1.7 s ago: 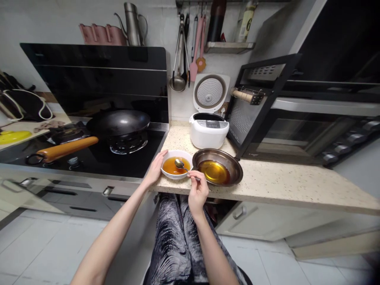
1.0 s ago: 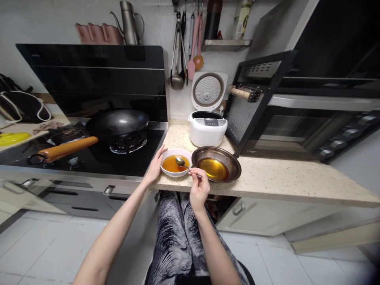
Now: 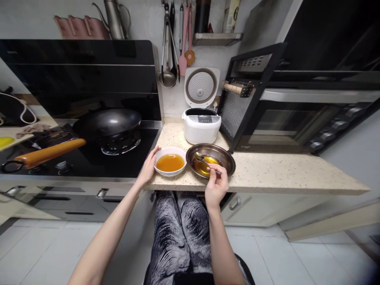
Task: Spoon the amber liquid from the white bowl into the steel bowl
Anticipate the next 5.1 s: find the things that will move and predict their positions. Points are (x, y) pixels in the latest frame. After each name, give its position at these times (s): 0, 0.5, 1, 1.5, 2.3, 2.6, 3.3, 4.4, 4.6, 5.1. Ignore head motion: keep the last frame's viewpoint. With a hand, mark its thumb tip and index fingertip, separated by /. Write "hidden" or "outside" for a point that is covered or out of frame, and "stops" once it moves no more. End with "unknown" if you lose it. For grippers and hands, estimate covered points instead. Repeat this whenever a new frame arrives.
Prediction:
metal spoon: (207, 162) (202, 165) (203, 165) (191, 163) (175, 168) (177, 166) (188, 162) (201, 165) stops
right hand: (214, 169)/(210, 168) (206, 173)/(200, 169) (207, 174)/(200, 171) (199, 174)/(195, 172) (181, 172)/(177, 172) (185, 171)/(182, 170) (198, 169)/(195, 168) (205, 174)/(196, 169) (205, 174)/(197, 170) (208, 173)/(202, 170)

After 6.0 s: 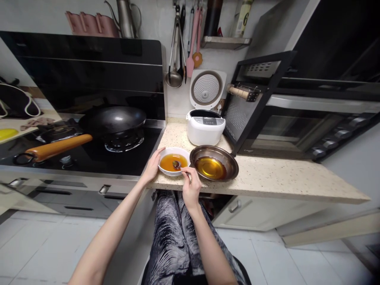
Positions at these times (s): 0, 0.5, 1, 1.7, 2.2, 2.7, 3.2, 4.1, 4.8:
metal spoon: (181, 169) (180, 168) (184, 166) (198, 163) (206, 168) (208, 169) (208, 165) (180, 168) (185, 166)
right hand: (186, 173)/(181, 172) (186, 172)/(183, 172) (191, 171)/(188, 171) (207, 169)/(203, 167) (209, 175)/(203, 171) (211, 180)/(201, 173) (214, 177)/(208, 173) (186, 172)/(182, 171) (194, 171)/(191, 170)

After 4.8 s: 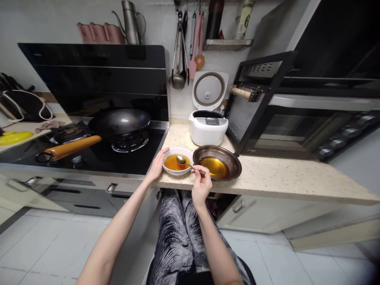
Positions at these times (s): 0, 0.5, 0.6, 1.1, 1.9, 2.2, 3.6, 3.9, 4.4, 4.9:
metal spoon: (188, 165) (206, 161) (210, 163) (210, 165) (212, 167) (214, 165) (183, 167) (185, 166) (193, 164) (202, 161)
right hand: (197, 170)/(194, 169) (215, 169)/(212, 168) (218, 170)/(215, 168) (214, 175)/(207, 170) (215, 177)/(207, 169) (218, 175)/(213, 170) (192, 170)/(188, 169) (194, 170)/(191, 169) (202, 168)/(198, 167) (214, 166)/(209, 165)

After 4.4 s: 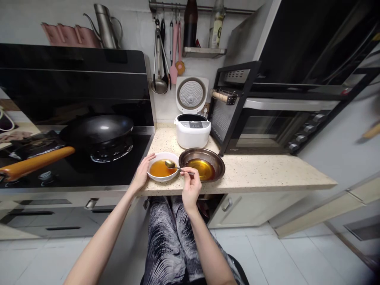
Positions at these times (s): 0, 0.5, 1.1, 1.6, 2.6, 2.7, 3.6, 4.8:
metal spoon: (178, 168) (187, 164) (196, 169) (198, 171) (171, 173) (170, 172) (172, 169) (197, 169)
right hand: (187, 172)/(183, 171) (198, 168)/(194, 168) (201, 175)/(195, 173) (202, 184)/(191, 175) (176, 177)/(170, 177) (175, 177)/(170, 177) (180, 175)/(176, 175) (200, 174)/(196, 173)

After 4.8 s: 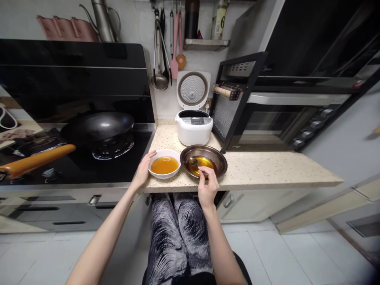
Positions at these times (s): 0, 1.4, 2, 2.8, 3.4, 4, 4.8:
metal spoon: (198, 167) (200, 166) (171, 170) (171, 169) (177, 167) (195, 163) (199, 166)
right hand: (202, 172)/(198, 170) (204, 175)/(201, 172) (175, 174)/(170, 173) (179, 174)/(175, 173) (185, 172)/(182, 172) (202, 170)/(199, 169) (205, 178)/(195, 171)

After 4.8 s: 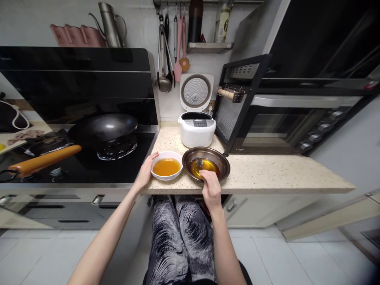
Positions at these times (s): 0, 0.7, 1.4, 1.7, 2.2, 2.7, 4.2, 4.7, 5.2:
metal spoon: (201, 168) (195, 166) (174, 172) (174, 172) (175, 170) (190, 166) (199, 169) (175, 171) (173, 172)
right hand: (207, 180)/(197, 173) (202, 178)/(197, 176) (177, 175)/(172, 175) (178, 174)/(174, 174) (184, 174)/(180, 174) (200, 171)/(197, 170) (203, 179)/(196, 175) (180, 176)/(175, 175) (177, 176)/(173, 175)

